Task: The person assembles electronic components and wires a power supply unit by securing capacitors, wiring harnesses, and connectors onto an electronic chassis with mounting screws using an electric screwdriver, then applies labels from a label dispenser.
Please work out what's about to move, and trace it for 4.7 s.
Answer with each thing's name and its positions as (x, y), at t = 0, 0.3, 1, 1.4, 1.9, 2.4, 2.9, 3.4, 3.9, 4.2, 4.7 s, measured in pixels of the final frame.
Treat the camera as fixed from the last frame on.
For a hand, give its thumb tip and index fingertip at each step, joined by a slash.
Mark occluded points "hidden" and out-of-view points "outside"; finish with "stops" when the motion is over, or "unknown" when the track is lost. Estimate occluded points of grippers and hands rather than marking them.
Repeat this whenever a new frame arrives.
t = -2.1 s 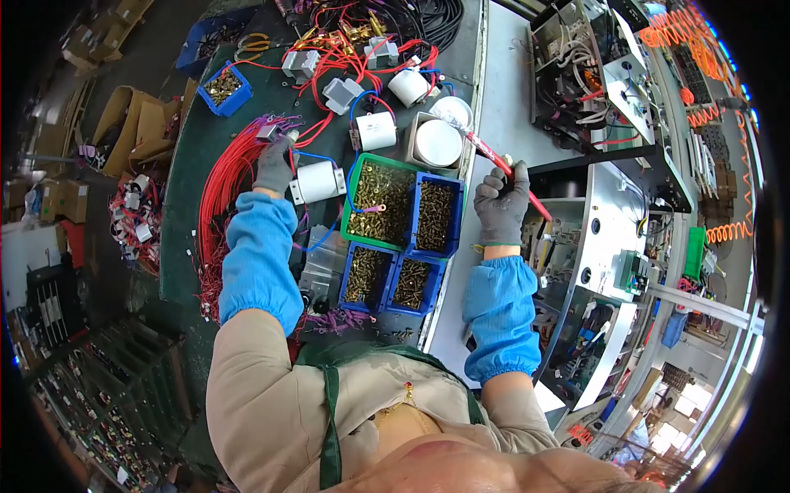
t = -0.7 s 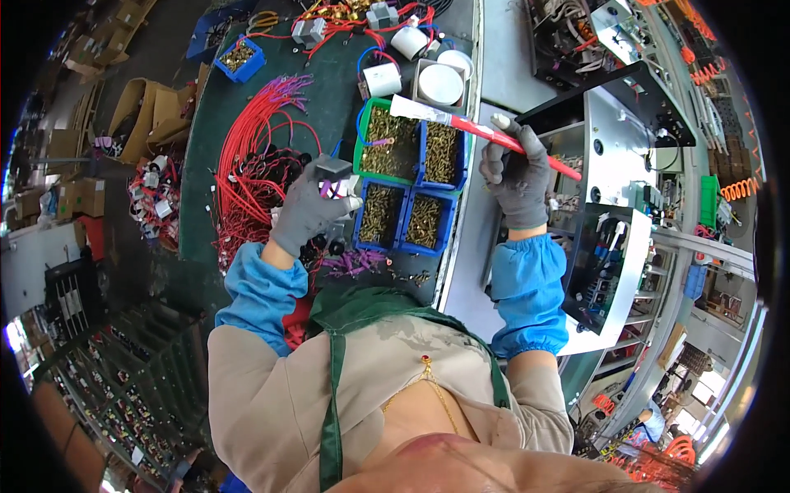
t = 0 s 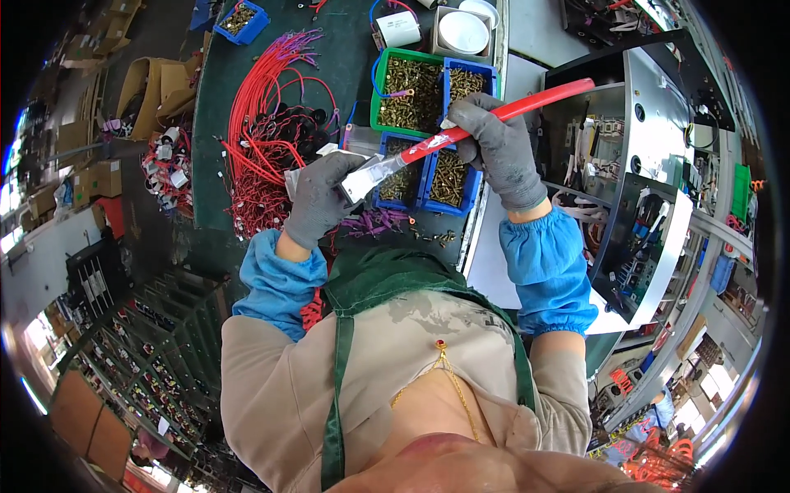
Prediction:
red-handled brush: (459, 132) (467, 138) (500, 125) (508, 139) (501, 144) (500, 129) (474, 139) (510, 79) (535, 26) (524, 22) (496, 44)
wired rectifier block with white capacitor: (348, 175) (347, 176) (353, 179) (355, 180) (351, 183) (350, 183) (351, 183) (347, 178) (343, 176) (343, 177) (320, 163)
left hand: (368, 188)/(367, 162) (365, 192)/(363, 163) (365, 185)/(363, 164) (368, 190)/(364, 167) (369, 191)/(364, 167) (366, 192)/(363, 170) (370, 194)/(366, 172) (361, 189)/(362, 164) (356, 189)/(355, 165) (355, 188)/(355, 166) (333, 176)/(326, 148)
right hand: (460, 108)/(456, 123) (463, 114)/(455, 129) (464, 114)/(465, 126) (453, 127)/(456, 133) (474, 134)/(472, 141) (502, 120)/(489, 131) (438, 142)/(427, 145) (516, 79)/(510, 57) (504, 44)/(501, 36) (503, 41)/(495, 30) (493, 82)/(495, 79)

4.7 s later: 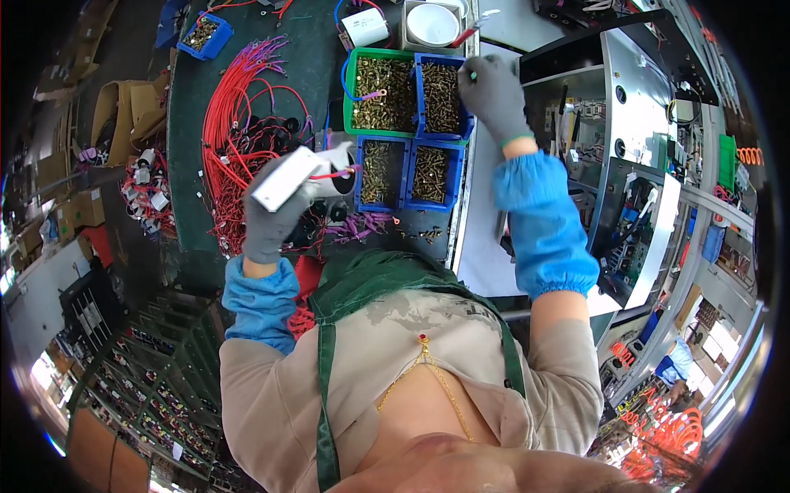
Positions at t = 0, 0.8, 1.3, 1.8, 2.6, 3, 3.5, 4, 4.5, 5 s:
wired rectifier block with white capacitor: (296, 176) (326, 177) (323, 206) (325, 227) (227, 281) (227, 21) outside (617, 437) (575, 430) (569, 424)
left hand: (311, 188)/(301, 160) (318, 200)/(315, 173) (318, 238)/(314, 227) (332, 261)/(320, 250) (202, 301)/(217, 249) unknown
right hand: (467, 73)/(469, 70) (424, 172)/(422, 171) (440, 166)/(436, 166) (442, 164)/(435, 166) (494, 229)/(487, 223) (526, 340)/(514, 326) (500, 479)/(505, 472) (481, 489)/(488, 485) (550, 475)/(553, 468) (559, 434)/(562, 430)

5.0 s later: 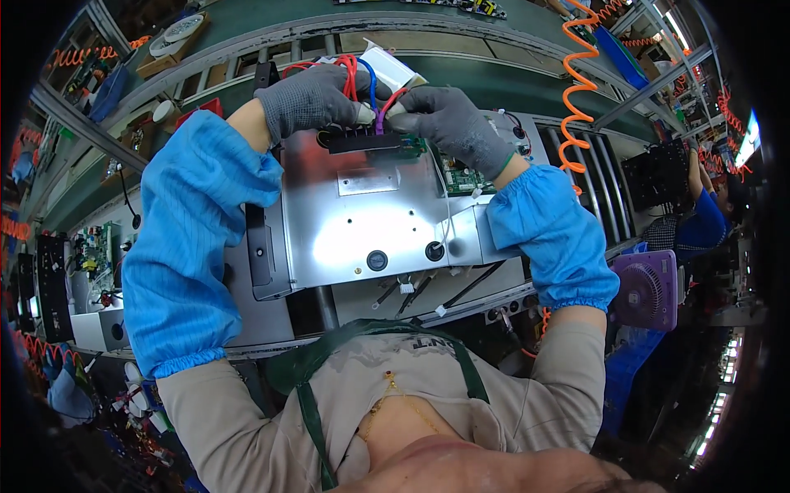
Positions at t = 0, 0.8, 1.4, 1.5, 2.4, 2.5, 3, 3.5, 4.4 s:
wired rectifier block with white capacitor: (368, 118) (379, 115) (388, 119) (393, 118) (370, 70) (382, 67) (360, 114) (361, 105) (362, 104)
left hand: (371, 123)/(369, 98) (388, 112)/(367, 109) (393, 108)/(379, 98) (398, 78)/(392, 87) (397, 96)/(397, 101) (398, 91)/(394, 107) (399, 96)/(389, 100) (352, 84)/(340, 89) (360, 86)/(352, 93)
right hand: (396, 125)/(397, 117) (421, 128)/(403, 108) (406, 104)/(398, 92) (412, 102)/(404, 88) (373, 143)/(355, 140) (389, 137)/(373, 134) (401, 143)/(373, 145) (490, 316)/(478, 302) (549, 348)/(557, 346)

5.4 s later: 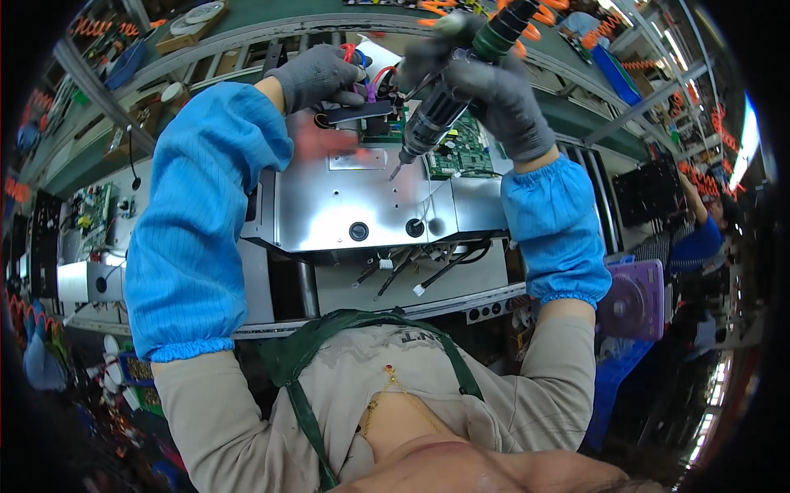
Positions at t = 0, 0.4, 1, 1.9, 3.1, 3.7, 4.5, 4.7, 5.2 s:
wired rectifier block with white capacitor: (363, 96) (341, 86) (357, 109) (361, 125) (366, 143) (362, 146) (356, 149) stops
power screwdriver with orange coiled hose: (454, 89) (433, 97) (449, 72) (426, 62) (411, 76) (396, 77) (404, 69) (351, 72) (349, 70)
left hand: (368, 75)/(367, 76) (341, 70)/(339, 61) (344, 102)/(340, 83) (349, 113)/(352, 95) (354, 129)/(355, 113) (352, 131)/(353, 117) (341, 168)/(325, 131) (342, 170)/(326, 136) (340, 169)/(327, 140)
right hand: (455, 76)/(433, 37) (439, 88)/(405, 54) (411, 84)/(408, 74) (400, 37)/(412, 18) (377, 64)/(390, 50) (356, 71)/(362, 47) (373, 64)/(379, 52) (317, 36)/(324, 38) (322, 69)/(319, 74)

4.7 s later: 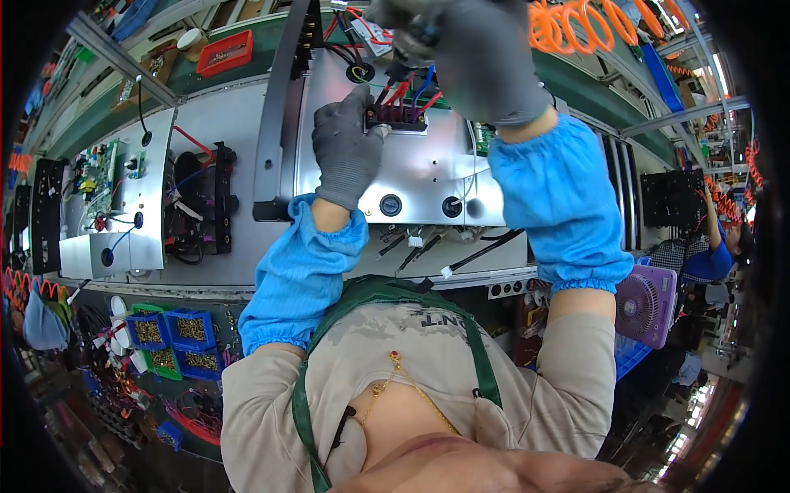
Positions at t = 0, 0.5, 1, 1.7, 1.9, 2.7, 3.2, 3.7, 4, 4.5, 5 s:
power screwdriver with orange coiled hose: (426, 31) (415, 26) (403, 28) (377, 30) (396, 35) (397, 39) (379, 37) (387, 40) (391, 37) (388, 42) (386, 42)
left hand: (380, 133)/(366, 94) (379, 131)/(367, 99) (380, 132)/(371, 100) (381, 130)/(371, 100) (380, 131)/(373, 100) (381, 131)/(375, 107) (384, 137)/(371, 109) (382, 134)/(368, 104) (385, 134)/(372, 103) (377, 131)/(370, 100) (365, 137)/(364, 99)
right hand: outside (383, 21)/(375, 25) (354, 30)/(364, 24) (336, 20)/(349, 13) outside/(366, 2) (362, 13)/(363, 7) (335, 39)/(346, 41) (333, 52)/(345, 42) (339, 47)/(350, 35) (332, 26)/(342, 36) (343, 23)/(355, 43)

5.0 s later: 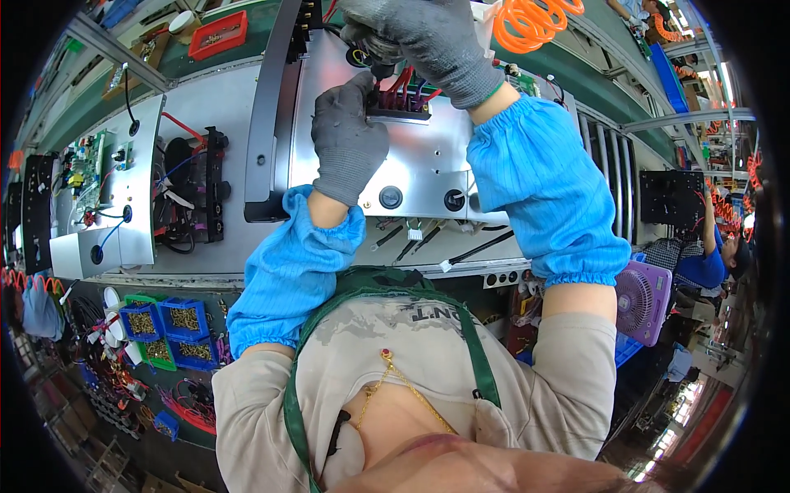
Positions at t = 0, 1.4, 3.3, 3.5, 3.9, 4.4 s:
power screwdriver with orange coiled hose: (393, 25) (512, 27) stops
left hand: (364, 124)/(363, 83) (347, 120)/(355, 101) (362, 130)/(373, 109) stops
right hand: (345, 2)/(358, 24) outside (464, 32)/(479, 1) (471, 26)/outside (470, 22)/outside (472, 23)/(476, 10)

